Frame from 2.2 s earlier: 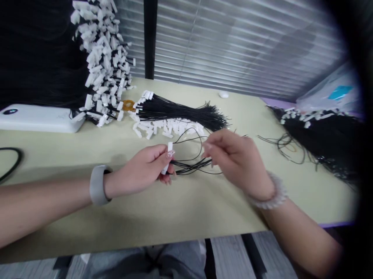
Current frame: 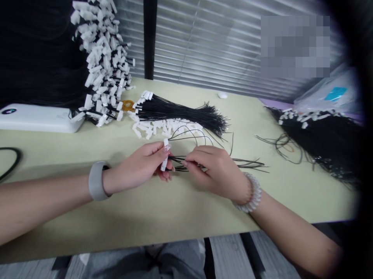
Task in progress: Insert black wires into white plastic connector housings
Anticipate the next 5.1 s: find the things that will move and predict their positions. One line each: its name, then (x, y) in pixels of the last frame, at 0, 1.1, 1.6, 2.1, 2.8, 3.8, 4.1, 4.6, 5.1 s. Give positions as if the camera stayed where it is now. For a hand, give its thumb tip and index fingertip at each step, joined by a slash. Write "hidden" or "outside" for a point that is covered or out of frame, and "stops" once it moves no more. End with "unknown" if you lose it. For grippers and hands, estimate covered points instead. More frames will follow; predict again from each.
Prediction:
black wire harness with white connectors: (178, 159) (181, 158) (182, 160) (183, 163) (182, 166) (183, 168) (183, 172) stops
left hand: (173, 148)/(172, 158) (173, 149)/(173, 158) (174, 152)/(175, 163) (175, 154)/(175, 165) (176, 159)/(176, 168) (178, 159)/(174, 171) (178, 164)/(173, 179) stops
right hand: (189, 164)/(187, 167) (224, 133)/(221, 129) (303, 100)/(292, 89) (220, 141)/(273, 99) (195, 159)/(198, 165) (197, 157)/(196, 158) (191, 156)/(188, 158) (191, 160)/(187, 162) (191, 162)/(184, 163)

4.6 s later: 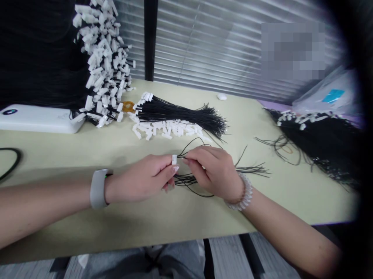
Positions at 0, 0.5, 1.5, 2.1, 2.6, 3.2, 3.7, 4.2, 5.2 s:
black wire harness with white connectors: (183, 174) (183, 174) (179, 157) (175, 152) (176, 153) (177, 154) (178, 153) (179, 156) (182, 167)
left hand: (178, 166)/(175, 181) (178, 166)/(173, 181) (170, 146)/(170, 155) (165, 142)/(165, 148) (168, 143)/(167, 150) (169, 144)/(169, 152) (169, 145)/(169, 152) (170, 147)/(171, 155) (177, 158)/(176, 169)
right hand: (190, 161)/(187, 163) (191, 163)/(183, 164) (216, 128)/(214, 132) (195, 154)/(189, 156) (192, 156)/(189, 159) (186, 159)/(183, 162) (259, 111)/(256, 110) (265, 110)/(274, 90) (193, 156)/(188, 156)

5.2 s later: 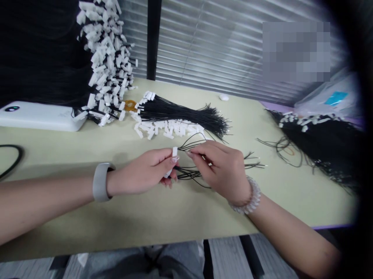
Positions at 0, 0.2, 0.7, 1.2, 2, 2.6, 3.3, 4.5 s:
black wire harness with white connectors: (184, 167) (184, 167) (184, 171) (181, 158) (181, 156) (183, 164) (184, 164) (185, 173)
left hand: (179, 158)/(178, 169) (179, 158)/(178, 170) (180, 164)/(176, 177) (175, 149)/(175, 159) (173, 148)/(173, 159) (177, 157)/(177, 167) (177, 158)/(177, 169) (178, 166)/(174, 181)
right hand: (195, 157)/(190, 156) (194, 157)/(189, 156) (193, 161)/(188, 160) (197, 160)/(202, 162) (279, 108)/(279, 97) (197, 158)/(197, 161) (200, 154)/(205, 162) (190, 164)/(189, 164)

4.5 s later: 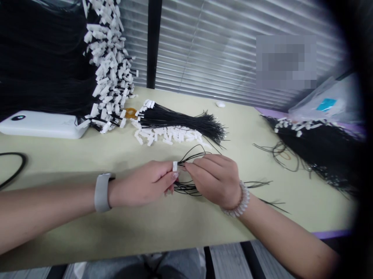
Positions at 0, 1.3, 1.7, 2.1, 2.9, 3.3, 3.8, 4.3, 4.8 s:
black wire harness with white connectors: (184, 178) (179, 162) (176, 158) (178, 161) (178, 163) (178, 164) (178, 165) (179, 166) (179, 171)
left hand: (177, 172)/(174, 187) (168, 154)/(169, 163) (165, 148)/(167, 158) (167, 150)/(169, 160) (168, 151)/(169, 162) (170, 152)/(169, 163) (171, 153)/(170, 165) (171, 153)/(171, 165) (175, 158)/(173, 170)
right hand: (188, 170)/(188, 169) (184, 170)/(178, 170) (254, 127)/(255, 112) (211, 147)/(207, 133) (195, 162)/(189, 161) (194, 164)/(188, 165) (194, 166)/(188, 166) (192, 161)/(190, 163) (184, 163)/(180, 166)

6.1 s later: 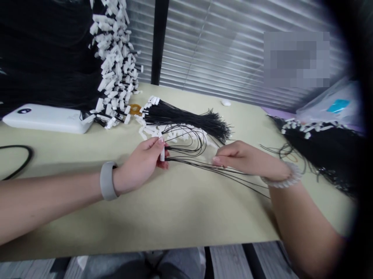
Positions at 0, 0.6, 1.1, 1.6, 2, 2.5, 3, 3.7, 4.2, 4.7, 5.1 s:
black wire harness with white connectors: (177, 152) (179, 153) (182, 155) (182, 157) (183, 158) (183, 159) (184, 163) (185, 165) (176, 149) (176, 149) (183, 158)
left hand: (166, 139)/(170, 147) (171, 142)/(172, 155) (171, 144)/(173, 155) (173, 145)/(174, 157) (174, 146)/(175, 157) (174, 147)/(176, 157) (179, 152)/(177, 165) (178, 153)/(176, 165) (162, 136)/(166, 144) (163, 135)/(167, 144) (173, 146)/(174, 158)
right hand: (216, 162)/(223, 170) (192, 163)/(189, 165) (278, 119)/(282, 103) (205, 158)/(202, 156) (206, 153)/(213, 163) (206, 154)/(211, 163) (197, 160)/(194, 165) (195, 159)/(191, 158) (203, 163)/(213, 170) (202, 182)/(202, 185) (187, 175)/(185, 182)

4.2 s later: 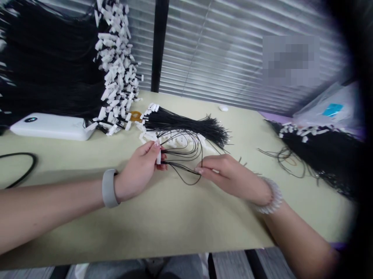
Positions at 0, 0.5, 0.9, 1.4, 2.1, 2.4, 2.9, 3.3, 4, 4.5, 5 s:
black wire harness with white connectors: (175, 154) (175, 154) (182, 164) (184, 166) (185, 168) (180, 161) (181, 162) (183, 165) (185, 173) (185, 177) (181, 162)
left hand: (161, 142)/(165, 149) (162, 141)/(166, 150) (172, 152)/(173, 164) (174, 161)/(174, 169) (175, 165)/(175, 172) (170, 152)/(171, 162) (171, 150)/(172, 161) (174, 153)/(174, 166) (180, 162)/(176, 175) (181, 164)/(178, 177) (170, 150)/(171, 161)
right hand: (201, 167)/(211, 175) (201, 187)/(201, 190) (186, 180)/(184, 187) (182, 185)/(182, 191) (183, 184)/(181, 188) (201, 166)/(197, 169) (280, 128)/(278, 102) (201, 165)/(195, 165) (192, 169)/(187, 172) (188, 170)/(187, 176) (209, 150)/(210, 153)

